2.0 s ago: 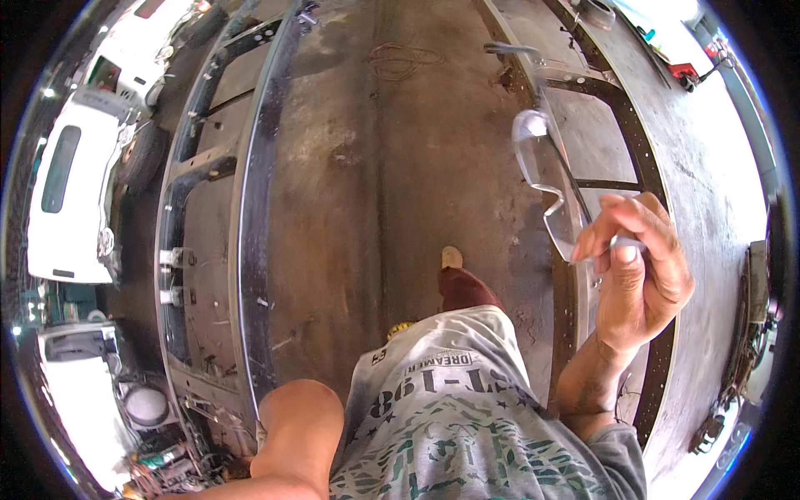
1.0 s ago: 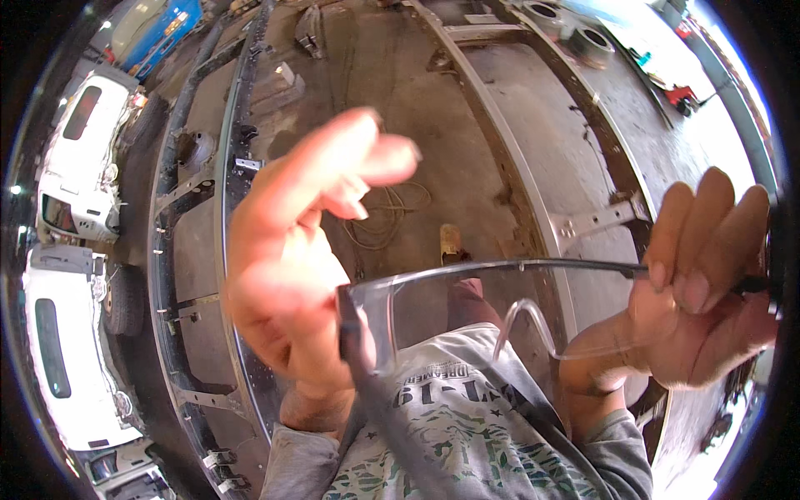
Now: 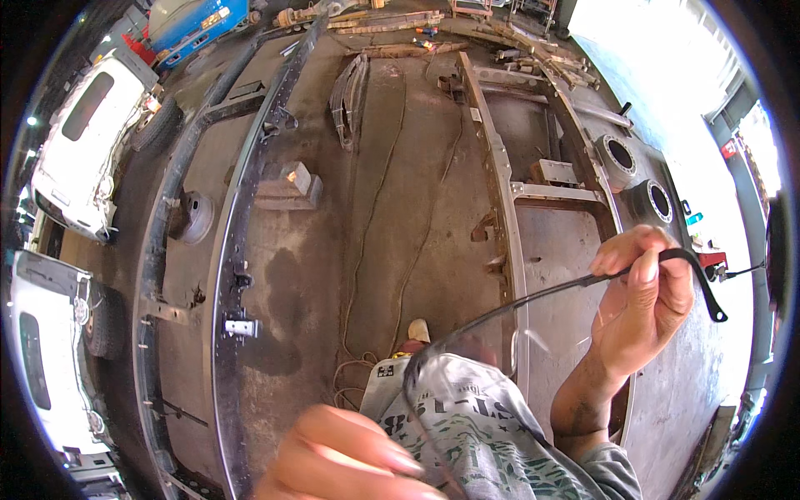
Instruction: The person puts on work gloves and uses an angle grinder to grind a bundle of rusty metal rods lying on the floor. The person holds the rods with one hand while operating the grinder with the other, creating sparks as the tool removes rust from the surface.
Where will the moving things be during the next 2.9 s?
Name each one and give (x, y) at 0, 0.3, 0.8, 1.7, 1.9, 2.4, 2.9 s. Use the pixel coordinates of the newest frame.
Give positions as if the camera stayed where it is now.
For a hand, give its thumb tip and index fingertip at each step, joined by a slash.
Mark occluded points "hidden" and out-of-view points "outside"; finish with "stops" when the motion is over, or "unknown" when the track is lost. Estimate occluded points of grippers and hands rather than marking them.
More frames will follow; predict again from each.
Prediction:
clear safety glasses: (519, 327) (509, 97) (472, 6) outside outside outside outside
left hand: (242, 494)/outside (505, 59)/(474, 72) outside outside outside outside outside
right hand: (638, 266)/(640, 238) (561, 67)/(559, 64) outside outside outside outside outside

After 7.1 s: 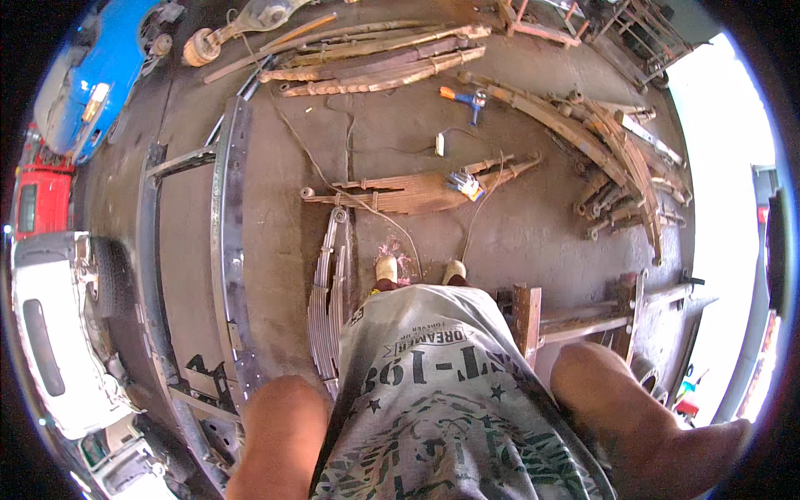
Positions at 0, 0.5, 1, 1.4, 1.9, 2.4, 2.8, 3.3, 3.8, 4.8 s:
grey-blue work glove with orange cuff: (469, 189) (469, 189) (469, 189) (469, 189) (470, 191) (477, 190) (487, 181) (474, 182) (474, 188) (462, 200)
grey-blue work glove with orange cuff: (462, 182) (462, 182) (462, 182) (462, 182) (456, 178) (474, 171) (457, 146) (462, 173) (462, 176) (454, 197)

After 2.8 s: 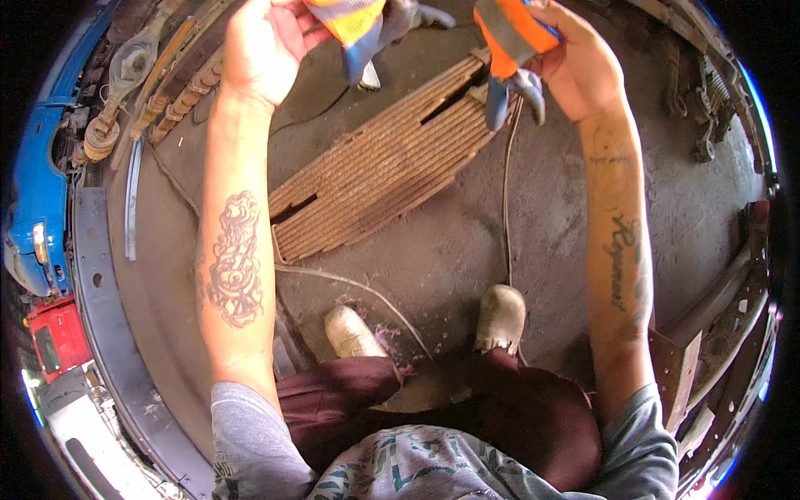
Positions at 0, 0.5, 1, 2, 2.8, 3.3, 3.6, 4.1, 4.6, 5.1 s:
grey-blue work glove with orange cuff: (512, 50) (458, 72) (471, 92) (453, 169) (473, 166) (495, 168) (492, 171) (488, 173) (487, 179) (504, 168)
grey-blue work glove with orange cuff: (362, 22) (424, 86) (427, 93) (442, 167) (452, 166) (465, 170) (465, 186) (460, 186) (464, 190) (472, 178)
left hand: outside outside (464, 25)/outside (476, 207)/(465, 179) (487, 206)/(477, 182) (523, 261)/(529, 216) outside/(465, 491) outside/(457, 485) outside (460, 480)/(588, 468)
right hand: (538, 1)/(524, 9) outside/(460, 9) outside (492, 202)/(481, 192) (489, 199)/(474, 195) (509, 183)/(506, 172) (513, 174)/(509, 163) (510, 178)/(507, 168) (513, 184)/(510, 172) (525, 171)/(522, 162)

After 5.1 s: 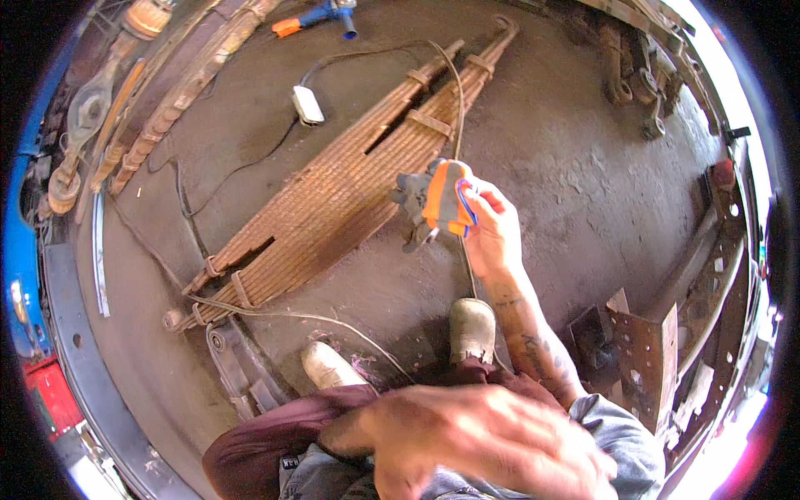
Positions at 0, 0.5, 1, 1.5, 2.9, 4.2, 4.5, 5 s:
grey-blue work glove with orange cuff: (440, 196) (438, 205) (432, 209) (467, 227) (500, 200) (535, 212) (525, 196) (545, 205)
grey-blue work glove with orange cuff: (418, 204) (419, 190) (389, 231) (415, 215) hidden (481, 260) (469, 246) (451, 225)
left hand: (423, 498)/(554, 474) (434, 202)/(422, 178) (387, 213)/(394, 221) (477, 247)/(443, 242) (516, 262)/(501, 256) (538, 301)/(530, 296) (552, 247)/(505, 241) (508, 246)/(492, 242)
right hand: (467, 191)/(463, 182) (451, 198)/(430, 192) (453, 196)/(449, 189) (473, 217)/(491, 222) (543, 230)/(522, 210) (562, 183)/(540, 160) (548, 182)/(518, 163) (587, 172)/(557, 131)

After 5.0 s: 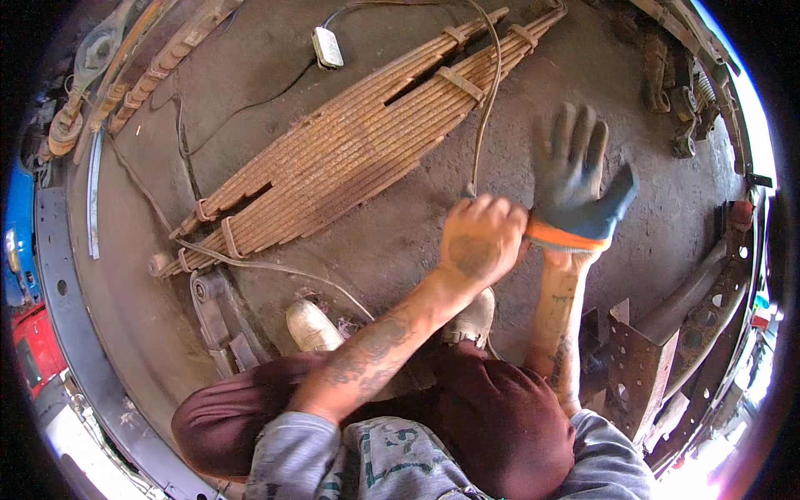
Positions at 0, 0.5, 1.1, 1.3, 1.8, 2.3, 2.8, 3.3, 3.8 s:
grey-blue work glove with orange cuff: (578, 194) (570, 151) (509, 172) (515, 169) (475, 145) (593, 189) (488, 225) (486, 236) (493, 240)
grey-blue work glove with orange cuff: (469, 195) (493, 234) (439, 189) (432, 180) (415, 154) (484, 236) (399, 145) (399, 160) (403, 161)
left hand: (528, 229)/(512, 221) (537, 273)/(523, 270) (525, 210)/(490, 216) (507, 218)/(479, 218) (535, 226)/(513, 214) (512, 201)/(484, 223) (439, 181)/(435, 157) (422, 196)/(422, 190) (436, 196)/(432, 193)
right hand: (630, 171)/(602, 118) (646, 104)/(554, 28) (506, 134)/(491, 123) (480, 132)/(478, 126) (449, 155)/(457, 120) (612, 135)/(590, 148) (454, 193)/(449, 175) (451, 200)/(451, 194) (447, 206)/(455, 201)

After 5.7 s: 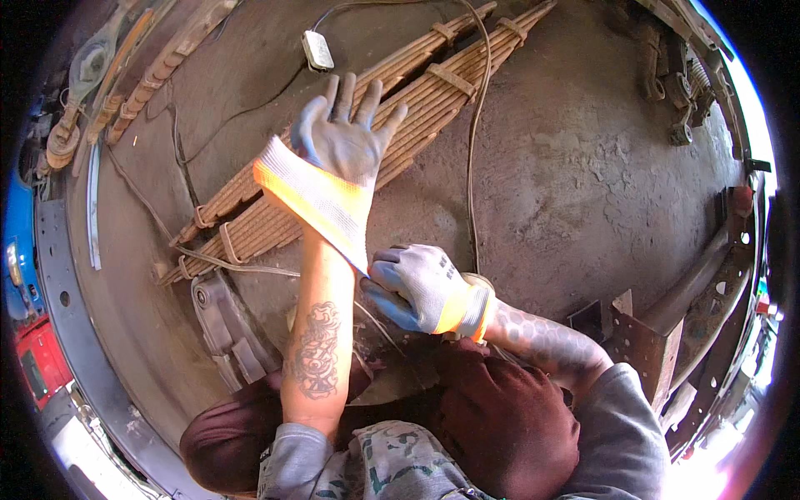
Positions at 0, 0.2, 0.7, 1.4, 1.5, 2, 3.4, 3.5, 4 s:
grey-blue work glove with orange cuff: (428, 290) (460, 233) (458, 245) (477, 238) (458, 253) (446, 232) (450, 217) (431, 233) (393, 198)
grey-blue work glove with orange cuff: (331, 162) (339, 149) (385, 188) (364, 161) (361, 158) (355, 135) (326, 107) (316, 117) (343, 119)
left hand: (317, 96)/(350, 74) (388, 133)/(353, 69) (435, 189)/(417, 145) (413, 156)/(418, 114) (417, 142)/(413, 96) (384, 63)/(316, 51) (315, 26)/(340, 29) (294, 37)/(313, 37) (387, 127)/(362, 89)
right hand: (378, 288)/(386, 276) (408, 212)/(420, 218) (406, 235)/(421, 227) (424, 220)/(432, 205) (404, 236)/(413, 220) (384, 212)/(405, 192) (387, 222)/(392, 206) (360, 243)/(368, 228) (332, 189)/(331, 170)

